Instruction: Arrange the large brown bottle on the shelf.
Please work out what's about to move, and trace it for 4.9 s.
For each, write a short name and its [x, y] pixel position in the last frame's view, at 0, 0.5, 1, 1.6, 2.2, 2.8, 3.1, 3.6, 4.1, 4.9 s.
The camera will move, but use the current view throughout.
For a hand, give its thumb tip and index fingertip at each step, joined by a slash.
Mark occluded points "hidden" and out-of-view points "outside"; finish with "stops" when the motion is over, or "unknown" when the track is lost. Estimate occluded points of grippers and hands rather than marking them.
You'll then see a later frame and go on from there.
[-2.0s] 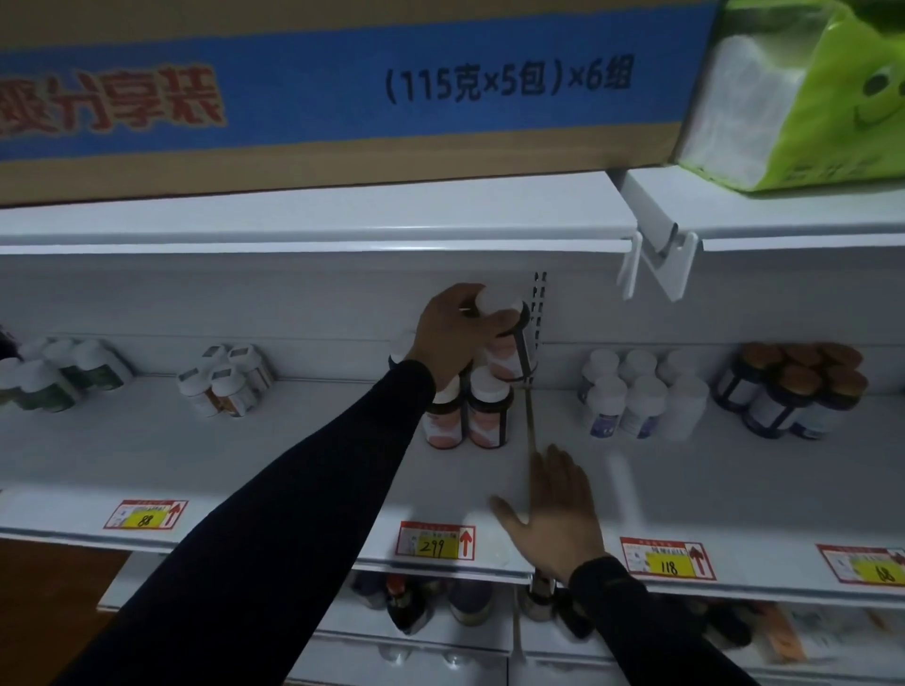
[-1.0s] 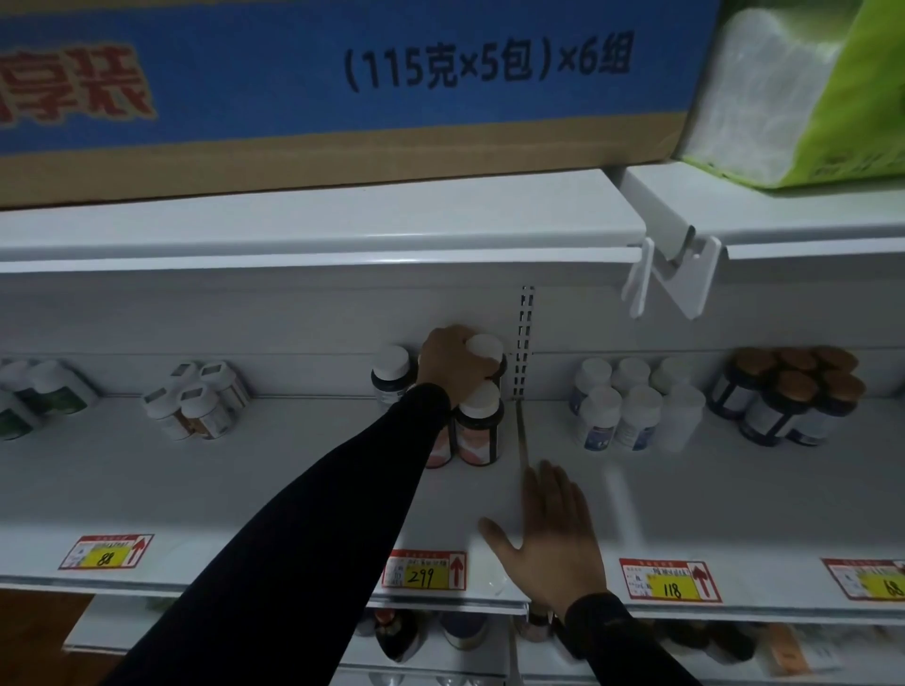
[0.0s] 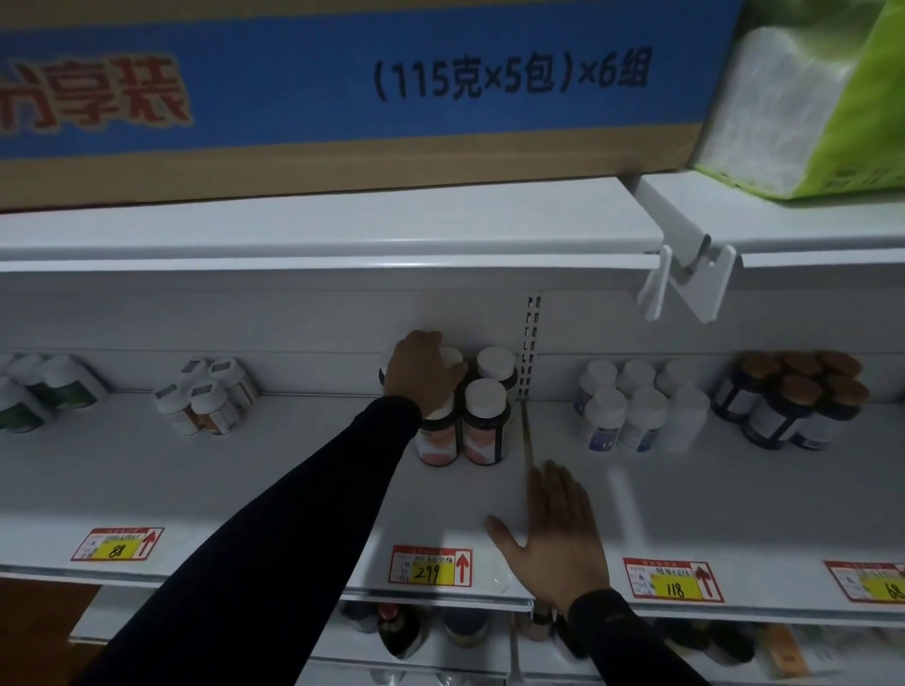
large brown bottle with white cap: [451, 369] [451, 372] [445, 359] [426, 346] [441, 438] [426, 447] [430, 460] [431, 457] [432, 444] [429, 460]
left hand: [462, 360]/[436, 340] [459, 367]/[433, 364] [451, 351]/[431, 340] [399, 319]/[381, 304] [411, 397]/[411, 390] [410, 405]/[416, 403] [399, 408]/[427, 409] [395, 403]/[424, 407] [382, 389]/[414, 410] [397, 407]/[426, 435]
right hand: [496, 514]/[542, 485] [496, 517]/[542, 486] [495, 514]/[539, 490] [500, 499]/[537, 453] [456, 467]/[463, 442] [464, 450]/[449, 448] [468, 451]/[434, 476] [469, 450]/[430, 472] [472, 443]/[431, 471] [469, 443]/[411, 498]

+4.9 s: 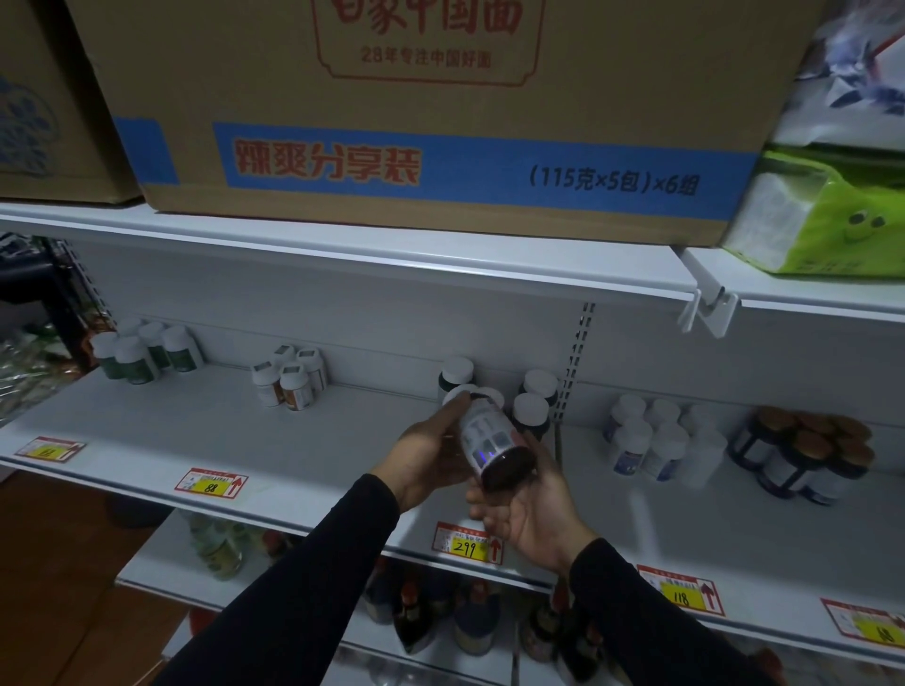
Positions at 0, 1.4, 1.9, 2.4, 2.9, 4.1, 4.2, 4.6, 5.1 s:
large brown bottle with white cap: [491, 441] [486, 449] [494, 370] [498, 351] [502, 373] [498, 382] stops
large brown bottle with white cap: [455, 378] [455, 378] [455, 378] [455, 378] [455, 378] [455, 378] [455, 378] [462, 366] [442, 360]
left hand: [471, 395]/[486, 425] [491, 440]/[484, 404] [494, 348]/[482, 331] [506, 336]/[499, 323] [515, 378]/[498, 358] [487, 367]/[478, 352] [473, 362]/[462, 346] [473, 388]/[459, 367] [452, 377]/[434, 355]
right hand: [523, 434]/[469, 473] [508, 450]/[484, 466] [520, 509]/[540, 495] [524, 511]/[543, 503] [524, 516]/[543, 498] [525, 513]/[542, 497] [524, 512]/[543, 498] [523, 513]/[542, 497] [521, 510]/[539, 506]

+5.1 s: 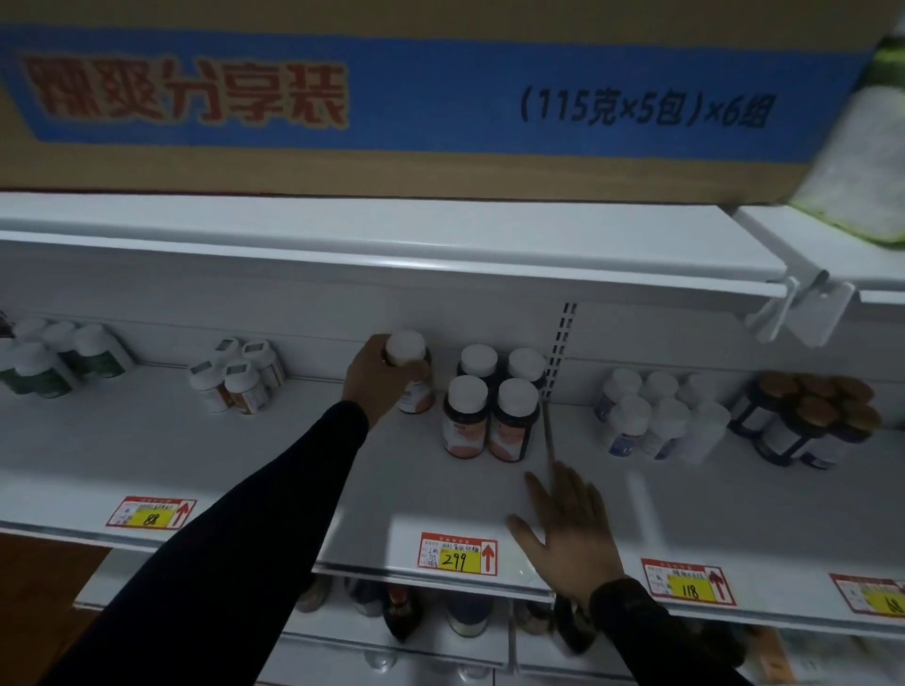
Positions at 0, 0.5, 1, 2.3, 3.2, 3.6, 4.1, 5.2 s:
large brown bottle with white cap: [412, 372] [396, 441] [450, 487] [463, 469] [439, 472] [423, 455] [435, 460] [415, 383]
left hand: [427, 367]/[405, 343] [393, 377]/[381, 377] [422, 397]/[431, 402] [408, 389]/[433, 412] [429, 423]/[461, 462] [416, 431]/[414, 422] [453, 495]/[434, 420] [428, 371]/[406, 349]
right hand: [514, 509]/[531, 497] [490, 475]/[488, 457] [450, 482]/[455, 437] [498, 444]/[447, 464] [477, 442]/[429, 490] [467, 448]/[438, 464] [426, 503]/[437, 442] [506, 496]/[540, 479]

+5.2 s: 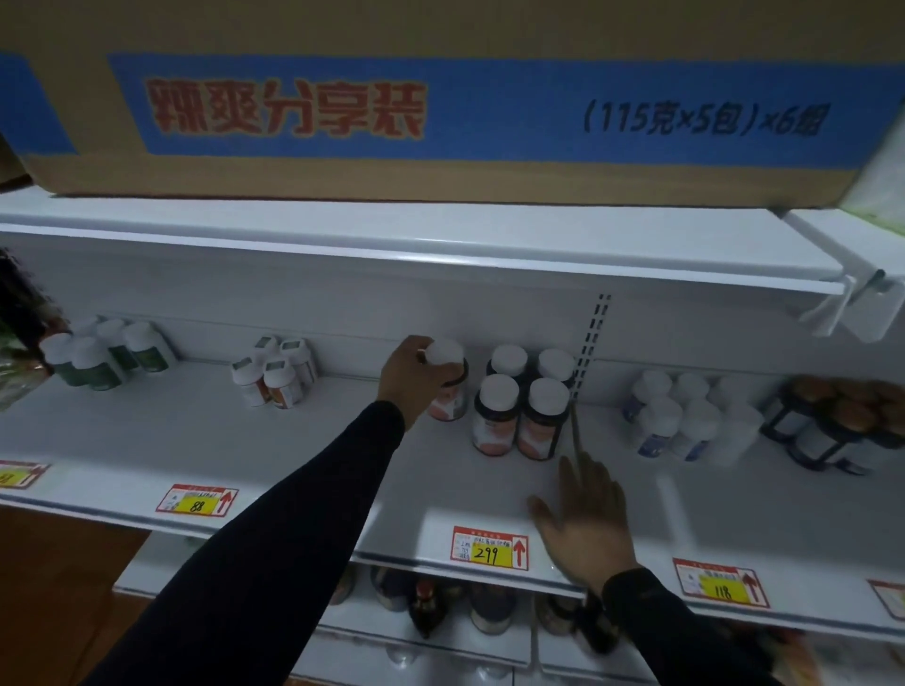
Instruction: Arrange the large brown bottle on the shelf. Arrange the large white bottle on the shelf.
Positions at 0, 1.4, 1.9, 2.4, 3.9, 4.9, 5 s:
large brown bottle with white cap: [447, 380] [465, 371] stops
left hand: [459, 369]/[437, 348] [482, 398]/[490, 414] [486, 401]/[495, 416] [484, 396]/[496, 417] [745, 530]/[680, 488] [703, 536]/[658, 503] [703, 536]/[658, 505]
right hand: [535, 494]/[568, 478] [542, 492]/[568, 488] [540, 494]/[565, 492] [540, 493]/[562, 494] [826, 523]/[816, 476] [719, 445]/[736, 426] [723, 445]/[737, 429]

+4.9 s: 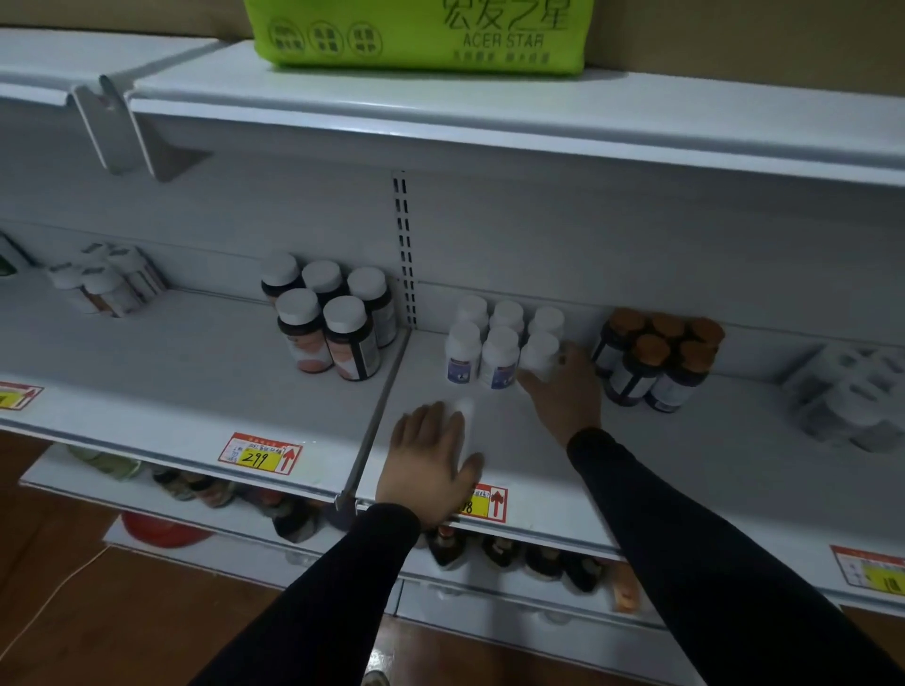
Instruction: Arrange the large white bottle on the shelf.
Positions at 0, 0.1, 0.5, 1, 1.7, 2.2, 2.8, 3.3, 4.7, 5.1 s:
white bottle with blue label: [539, 362] [540, 362] [546, 376] [527, 392] [498, 390] [498, 396] [495, 401] [523, 395] [481, 396] [508, 403]
left hand: [474, 457]/[453, 427] [474, 457]/[453, 428] [471, 457]/[454, 431] [456, 422]/[454, 418] [502, 431]/[487, 383] [494, 441]/[482, 391] [492, 446]/[480, 395] [485, 434]/[489, 409] [482, 421]/[471, 383] [478, 437]/[465, 403]
right hand: [516, 373]/[545, 357] [521, 374]/[546, 360] [535, 382]/[555, 361] [534, 387]/[527, 375] [520, 369]/[505, 362] [510, 378]/[499, 366] [500, 395]/[497, 373] [543, 367]/[521, 379] [468, 417]/[486, 371] [493, 409]/[513, 381]

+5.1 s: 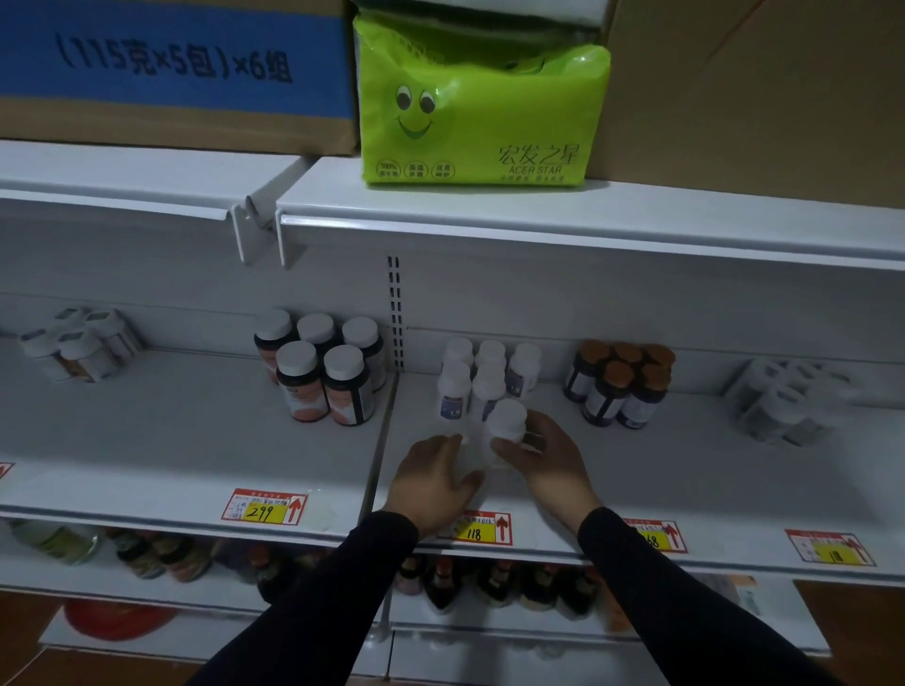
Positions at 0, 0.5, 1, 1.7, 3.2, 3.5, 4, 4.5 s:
white bottle with blue label: [503, 431] [529, 394] [529, 384] stops
white bottle with blue label: [523, 369] [523, 369] [523, 369] [526, 359] [512, 396] [502, 405] [500, 413] [493, 411]
left hand: [480, 466]/[461, 436] [472, 487]/[446, 461] [471, 483]/[446, 454] [470, 486]/[445, 453] [499, 412]/[498, 412] [511, 432]/[496, 414] [510, 443]/[487, 408] [507, 449]/[485, 409]
right hand: [493, 438]/[507, 411] [518, 407]/[527, 389] [515, 396]/[524, 383] [512, 353]/[522, 368] [527, 364]/[514, 384] [517, 374]/[502, 376] [511, 382]/[505, 379] [499, 391]/[487, 389]

